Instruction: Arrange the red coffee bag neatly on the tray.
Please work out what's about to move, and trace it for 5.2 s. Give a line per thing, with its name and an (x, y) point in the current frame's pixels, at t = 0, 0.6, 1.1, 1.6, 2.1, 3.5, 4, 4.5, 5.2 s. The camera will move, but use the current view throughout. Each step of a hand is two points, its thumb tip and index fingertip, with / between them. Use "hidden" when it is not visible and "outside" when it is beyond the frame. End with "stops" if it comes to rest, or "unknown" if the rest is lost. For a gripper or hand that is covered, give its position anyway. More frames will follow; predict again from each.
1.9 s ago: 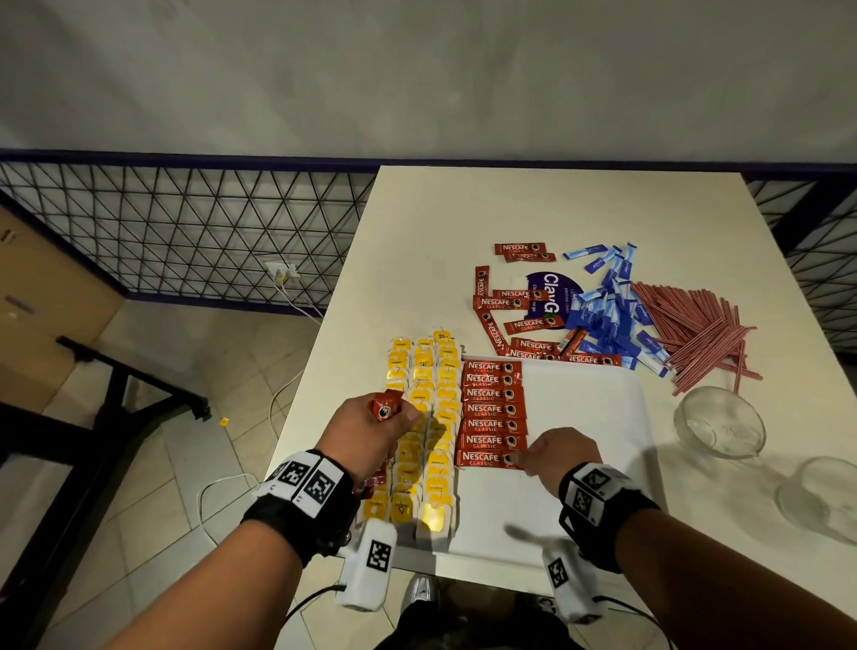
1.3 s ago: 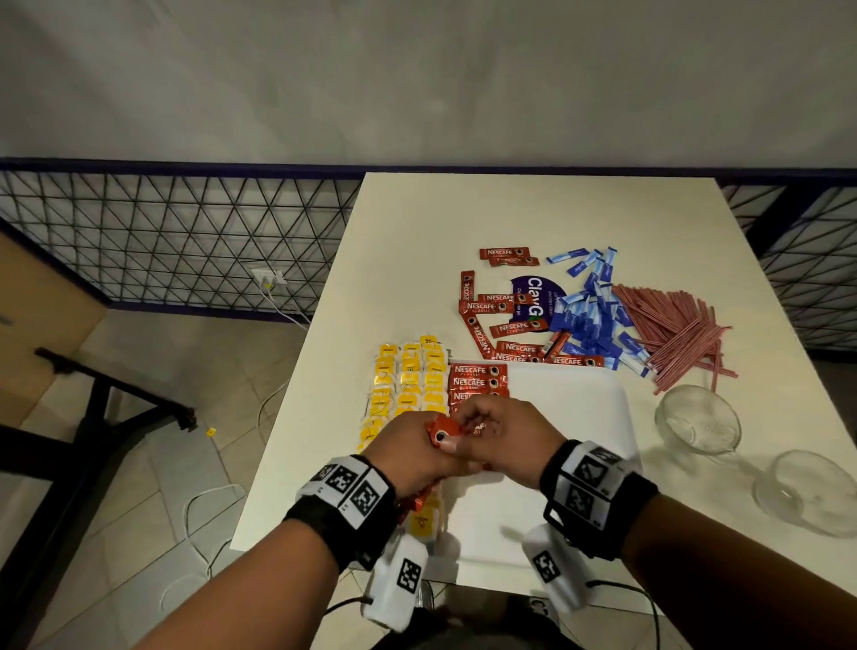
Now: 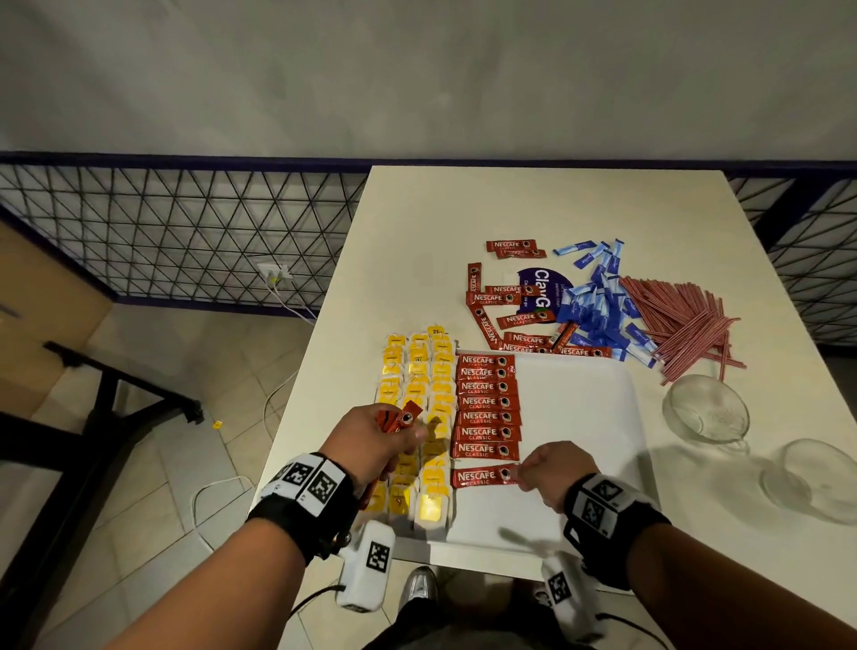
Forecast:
first bunch of red coffee sachets: (399, 420) (397, 424) (402, 427) (439, 431) (420, 409) (377, 454) (382, 457) (387, 457) (380, 459)
red Nescafe sachet: hidden hidden hidden (472, 423) (490, 419) (487, 489) stops
left hand: (426, 425)/(415, 437) (425, 429)/(416, 435) (429, 430)/(418, 443) (482, 434)/(470, 445) (457, 409)/(450, 422) (410, 455)/(410, 462) (417, 455)/(416, 462) (424, 456)/(418, 466) (417, 457)/(412, 467)
right hand: (513, 476)/(520, 481) (515, 468)/(526, 490) (511, 461)/(528, 489) (479, 404)/(484, 411) (513, 409)/(513, 417) (515, 489)/(527, 500) (512, 481)/(533, 505) (493, 466)/(487, 451) (473, 480)/(466, 449)

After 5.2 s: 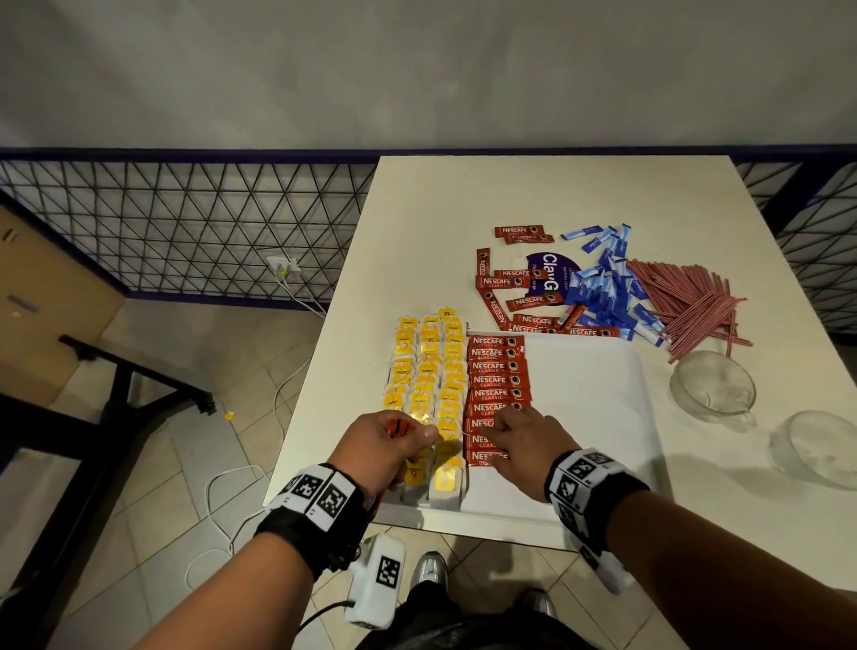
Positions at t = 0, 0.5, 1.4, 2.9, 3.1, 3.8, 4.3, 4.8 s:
first bunch of red coffee sachets: (398, 429) (400, 430) (442, 459) (410, 427) stops
red Nescafe sachet: hidden hidden (453, 452) (518, 478) (502, 480) stops
left hand: (433, 427)/(428, 436) (437, 427)/(429, 438) (456, 369)/(475, 445) (440, 421)/(432, 446) (437, 429)/(431, 447) (434, 431)/(430, 448) (440, 431)/(432, 449) (443, 430)/(438, 443)
right hand: (486, 453)/(478, 425) (490, 449)/(484, 448) (460, 416)/(473, 410) (564, 484)/(553, 484) (538, 480)/(538, 480) (525, 471)/(545, 492) (512, 473)/(547, 496) (505, 480)/(549, 491)

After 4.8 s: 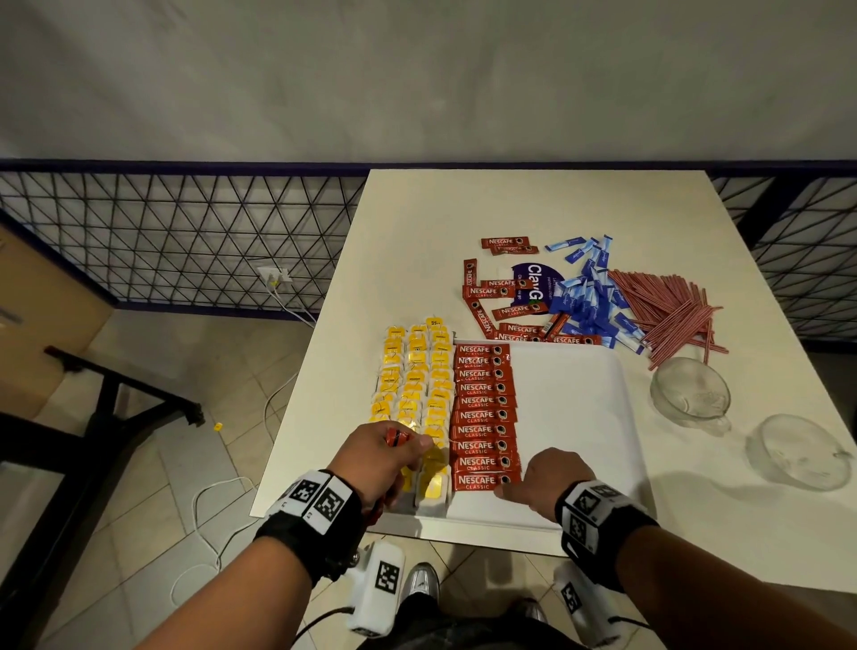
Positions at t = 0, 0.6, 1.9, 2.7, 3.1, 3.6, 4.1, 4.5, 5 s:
first bunch of red coffee sachets: (396, 438) (392, 441) (425, 484) (398, 482) (394, 482) (402, 483) (450, 525) (464, 501) (432, 451)
red Nescafe sachet: hidden hidden (508, 476) (501, 516) (492, 509) (492, 505) (520, 530) stops
left hand: (428, 436)/(423, 450) (425, 437)/(418, 456) (456, 447)/(459, 444) (422, 487)/(420, 481) (420, 487)/(418, 480) (429, 486)/(426, 483) (484, 485)/(486, 458) (501, 480)/(499, 456) (465, 468)/(455, 462)
right hand: (490, 486)/(534, 496) (509, 429)/(518, 412) (519, 450)/(518, 442) (516, 500)/(529, 511) (511, 494)/(533, 513) (513, 490)/(533, 516) (474, 465)/(478, 453) (486, 458)/(488, 458) (512, 466)/(516, 459)

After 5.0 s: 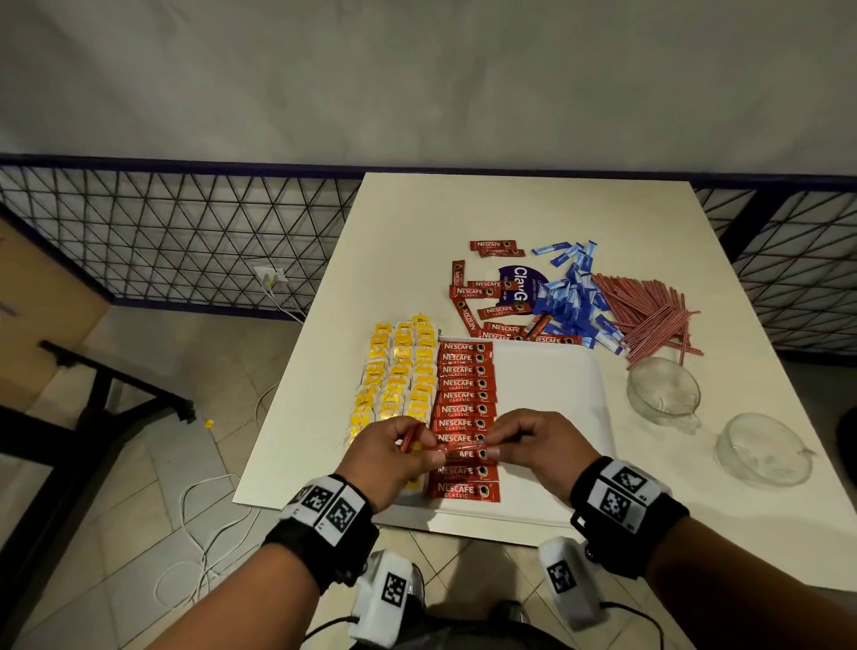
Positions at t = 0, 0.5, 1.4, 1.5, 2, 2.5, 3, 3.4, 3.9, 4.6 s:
first bunch of red coffee sachets: (410, 440) (409, 434) (423, 442) (426, 450) (383, 459) (386, 459) (458, 500) (464, 500) (464, 497) (434, 370)
red Nescafe sachet: (465, 453) (466, 459) (477, 458) (473, 472) (460, 496) (461, 489) (473, 486) (474, 487) (474, 487) (451, 474)
left hand: (441, 457)/(431, 450) (427, 446)/(433, 442) (446, 439)/(447, 450) (446, 451)/(444, 464) (401, 453)/(394, 473) (405, 456)/(398, 471) (454, 502)/(467, 491) (460, 506)/(469, 498) (461, 504)/(471, 496) (412, 371)/(409, 378)
right hand: (486, 456)/(488, 447) (494, 453)/(493, 441) (488, 460)/(485, 455) (490, 467)/(486, 466) (472, 497)/(486, 491) (481, 496)/(492, 492) (497, 470)/(501, 478) (498, 478)/(502, 490) (490, 479)/(500, 486) (461, 366)/(462, 370)

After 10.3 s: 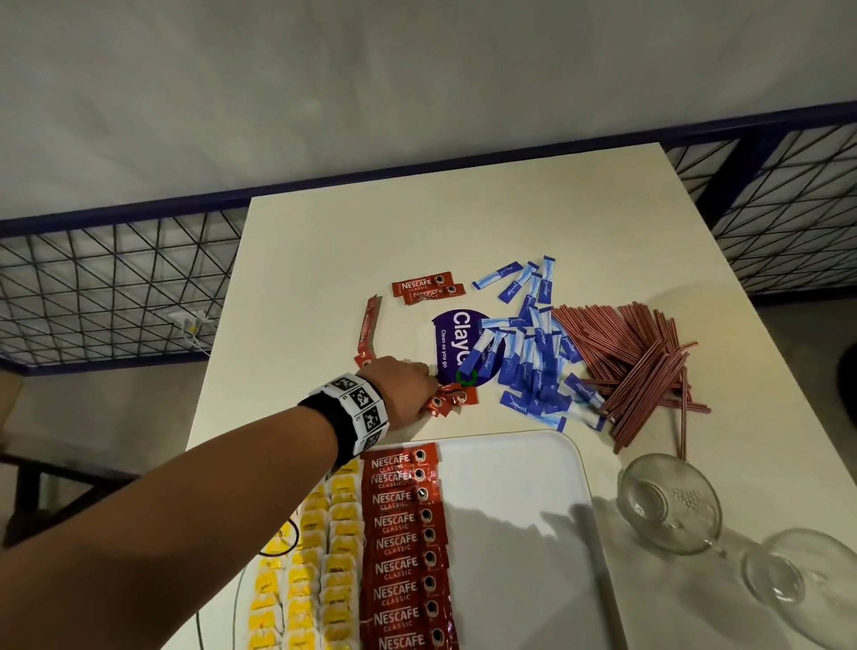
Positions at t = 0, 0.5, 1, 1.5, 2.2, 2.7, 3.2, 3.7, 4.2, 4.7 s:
second bunch of red coffee sachets: hidden hidden hidden (217, 473) (252, 463) (203, 513) (206, 519) (215, 524) (238, 525) (245, 528)
red Nescafe sachet: hidden hidden hidden (337, 451) (362, 449) (398, 483) stops

